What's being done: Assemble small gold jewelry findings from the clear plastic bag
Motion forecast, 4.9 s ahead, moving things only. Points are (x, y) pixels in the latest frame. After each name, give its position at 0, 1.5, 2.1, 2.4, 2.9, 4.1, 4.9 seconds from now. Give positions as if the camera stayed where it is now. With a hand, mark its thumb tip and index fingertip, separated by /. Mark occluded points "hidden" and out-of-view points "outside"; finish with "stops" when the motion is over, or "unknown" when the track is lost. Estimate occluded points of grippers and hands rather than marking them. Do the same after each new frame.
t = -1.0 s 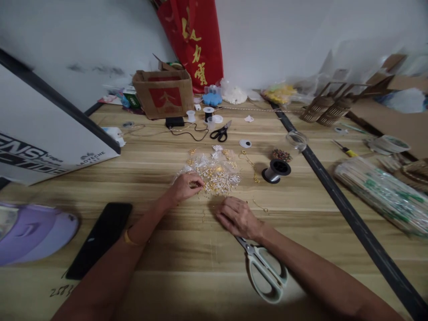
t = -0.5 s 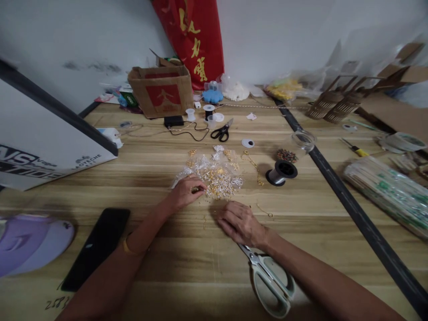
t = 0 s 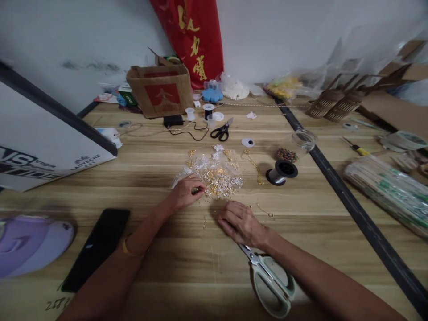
left hand: (204, 190)/(206, 192) (194, 185)/(194, 189) (196, 186)/(194, 191) (196, 187)/(195, 191) (198, 188)/(197, 190) (200, 187)/(205, 188) (203, 188)/(205, 188)

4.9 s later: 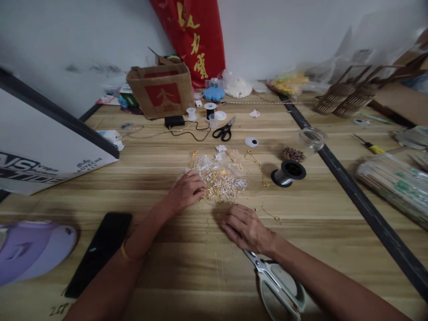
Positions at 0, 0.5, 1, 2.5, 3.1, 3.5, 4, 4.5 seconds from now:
left hand: (206, 191)/(207, 191) (208, 192)/(206, 195) (216, 196)/(221, 191) (215, 189)/(218, 191) (212, 188)/(214, 191) (213, 189)/(215, 193) (211, 188)/(213, 191) (210, 186)/(211, 189)

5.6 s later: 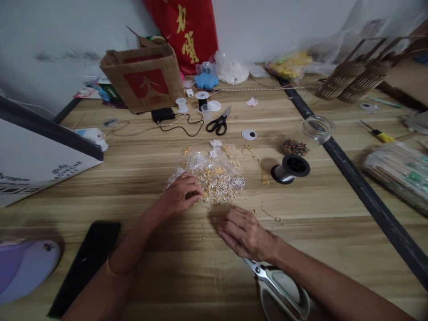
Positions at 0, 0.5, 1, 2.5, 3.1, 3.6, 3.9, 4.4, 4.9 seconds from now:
left hand: (203, 195)/(202, 198) (203, 195)/(202, 199) (209, 197)/(218, 192) (220, 202)/(219, 207) (236, 205)/(235, 206) (227, 197)/(225, 203) (221, 197)/(219, 202) (227, 193)/(228, 196) (234, 189)/(234, 192)

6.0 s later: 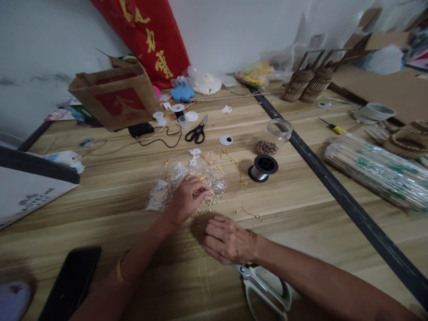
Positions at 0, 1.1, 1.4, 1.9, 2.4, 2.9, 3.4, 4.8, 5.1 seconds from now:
thin clear thread with gold beads: (188, 242) (185, 255) stops
small gold jewelry finding: (209, 192) (200, 227) (201, 227) (202, 226) (201, 227) (201, 226) (200, 224) (203, 226) (203, 227)
left hand: (210, 191)/(209, 194) (200, 224)/(198, 226) (200, 225)/(200, 226) (201, 225)/(200, 226) (200, 225)/(200, 225) (200, 225)/(200, 225) (198, 222)/(197, 224) (202, 226)/(201, 226) (202, 227)/(203, 226)
right hand: (202, 244)/(208, 246) (210, 228)/(208, 230) (210, 229)/(208, 231) (210, 228)/(209, 230) (209, 230)/(208, 231) stops

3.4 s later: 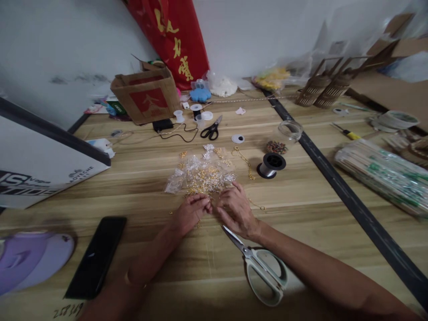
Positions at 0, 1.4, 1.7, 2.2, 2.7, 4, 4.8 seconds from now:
right hand: (219, 208)/(217, 209) (219, 209)/(216, 210) (218, 209)/(215, 210) (217, 210)/(214, 210) (213, 215)/(215, 208) (206, 245)/(217, 242) (209, 237)/(212, 236)

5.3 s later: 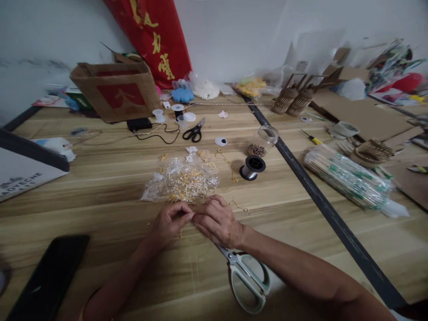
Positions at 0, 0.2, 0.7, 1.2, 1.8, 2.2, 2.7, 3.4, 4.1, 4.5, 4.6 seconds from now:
left hand: (194, 214)/(190, 220) (193, 214)/(190, 219) (194, 215)/(191, 220) (194, 214)/(191, 218) (194, 213)/(191, 218) (193, 213)/(191, 217) (184, 202)/(186, 203) (187, 206)/(190, 205) stops
right hand: (196, 222)/(193, 221) (198, 220)/(195, 220) (198, 219)/(197, 219) (199, 218)/(196, 219) (199, 218)/(196, 220) (200, 216)/(198, 220) (204, 210)/(203, 213) (205, 208)/(203, 212) (204, 209)/(204, 213) (202, 213)/(201, 217) (200, 218)/(198, 221)

